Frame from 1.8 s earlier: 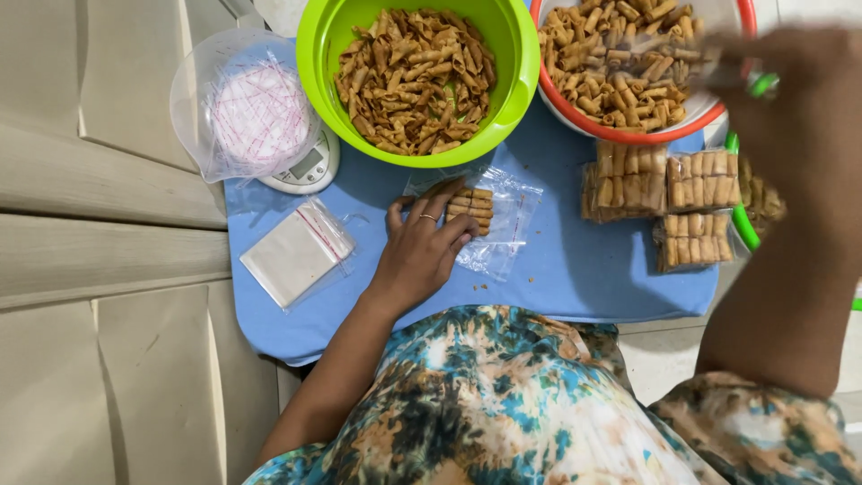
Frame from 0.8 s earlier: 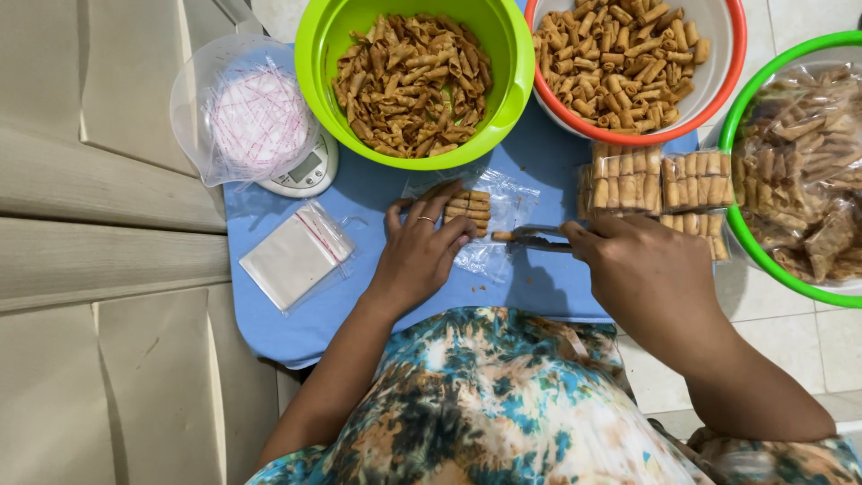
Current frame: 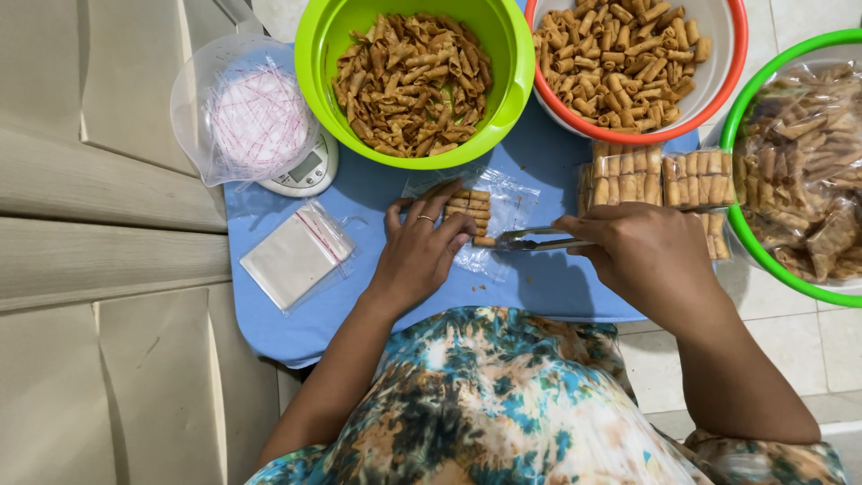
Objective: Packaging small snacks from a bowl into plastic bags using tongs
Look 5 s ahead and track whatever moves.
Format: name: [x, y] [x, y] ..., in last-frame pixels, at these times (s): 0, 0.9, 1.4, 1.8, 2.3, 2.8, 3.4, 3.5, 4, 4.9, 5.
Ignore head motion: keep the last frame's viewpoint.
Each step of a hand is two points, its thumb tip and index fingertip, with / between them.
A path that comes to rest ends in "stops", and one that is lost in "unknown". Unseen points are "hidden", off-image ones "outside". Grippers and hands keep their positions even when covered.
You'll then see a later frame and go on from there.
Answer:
metal tongs: [555, 238] [555, 236] [558, 237] [559, 239] [561, 240] [558, 240] [814, 84] [746, 62] [676, 67] stops
small clear bag of snack rolls: [473, 218] [472, 219] [473, 217] [474, 217] [473, 217] [474, 217] [472, 215] [473, 215] [477, 221] [476, 254] [476, 255]
left hand: [463, 238]/[469, 234] [450, 238]/[469, 228] [454, 236]/[468, 217] [457, 234]/[469, 222] [463, 237]/[468, 224] [466, 237]/[470, 216] [479, 251]/[499, 230] [479, 251]/[502, 234] [488, 210]/[496, 189] [462, 231]/[452, 220] [460, 230]/[451, 227]
right hand: [583, 242]/[559, 222] [585, 239]/[557, 220] [584, 244]/[567, 221] [578, 248]/[565, 220] [581, 254]/[572, 224] [580, 251]/[568, 222] [785, 98]/[828, 57] [718, 86]/[797, 11] [676, 100]/[721, 41] [736, 178]/[722, 177] [570, 224]/[567, 226]

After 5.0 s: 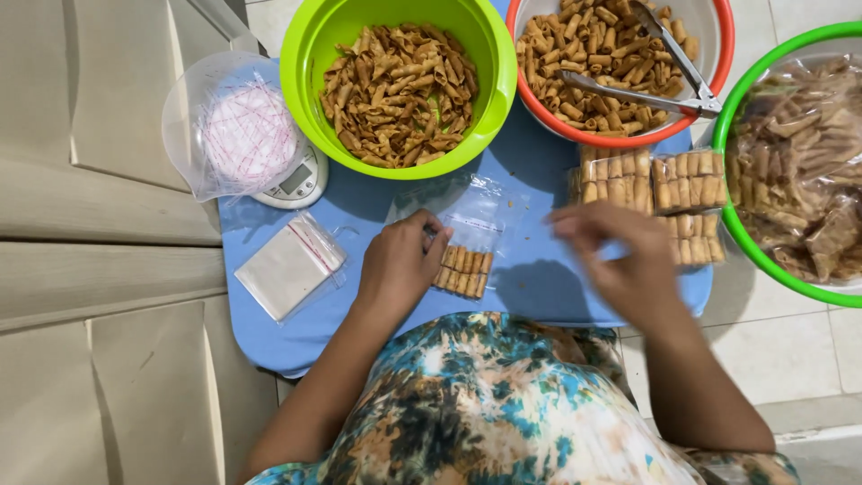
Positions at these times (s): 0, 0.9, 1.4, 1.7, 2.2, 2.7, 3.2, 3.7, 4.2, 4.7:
small clear bag of snack rolls: [465, 264] [448, 251] [446, 248] [452, 245] [452, 245] [449, 244] [450, 245] [448, 242] stops
left hand: [448, 239]/[439, 236] [421, 222]/[424, 227] [418, 217]/[419, 219] [445, 234]/[425, 206] [443, 228]/[446, 207] [435, 222]/[445, 212] [432, 225]/[444, 208] [426, 226]/[436, 202] [425, 221]/[436, 201] [422, 219]/[436, 203]
right hand: [554, 232]/[551, 234] [470, 223]/[481, 168] [465, 230]/[476, 176] [469, 225]/[480, 178] [467, 224]/[467, 215] [463, 228]/[466, 215] [471, 224]/[473, 215] [476, 217]/[475, 208] [477, 212]/[480, 213] [471, 219]/[481, 195]

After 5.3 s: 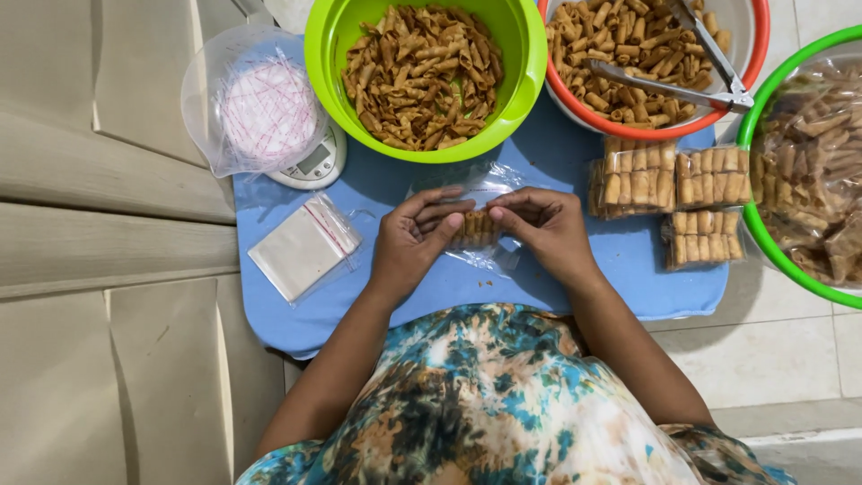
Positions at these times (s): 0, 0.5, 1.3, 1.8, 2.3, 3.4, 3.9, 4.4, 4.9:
small clear bag of snack rolls: [473, 225] [471, 228] [471, 228] [476, 232] [482, 245] [484, 248] [489, 249] [490, 242] [473, 218]
left hand: [462, 216]/[462, 190] [460, 213]/[459, 205] [459, 217]/[456, 211] [465, 217]/[468, 208] [464, 225]/[477, 216] [465, 238]/[477, 231] [456, 251]/[482, 235] [476, 243]/[479, 237] [469, 233]/[445, 177]
right hand: [491, 208]/[491, 197] [492, 213]/[495, 200] [489, 219]/[492, 201] [494, 220]/[501, 208] [497, 227]/[503, 214] [505, 228]/[508, 223] [508, 224]/[513, 224] [505, 221]/[513, 216] [508, 211]/[504, 179]

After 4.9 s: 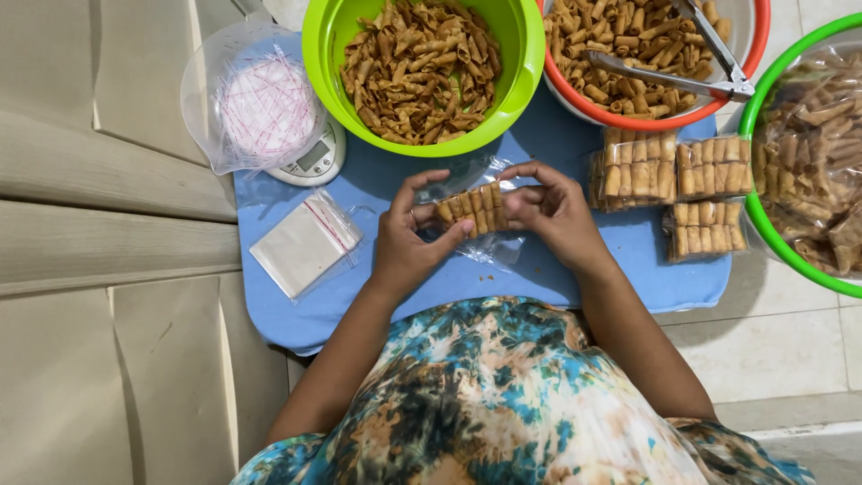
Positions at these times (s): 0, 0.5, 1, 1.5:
small clear bag of snack rolls: [473, 212] [475, 215] [478, 223] [479, 231]
left hand: [469, 226]/[444, 170] [458, 212]/[457, 180] [466, 224]/[464, 201] [478, 240]/[463, 211]
right hand: [508, 204]/[504, 172] [491, 216]/[492, 169] [491, 215]/[492, 188] [490, 229]/[488, 200]

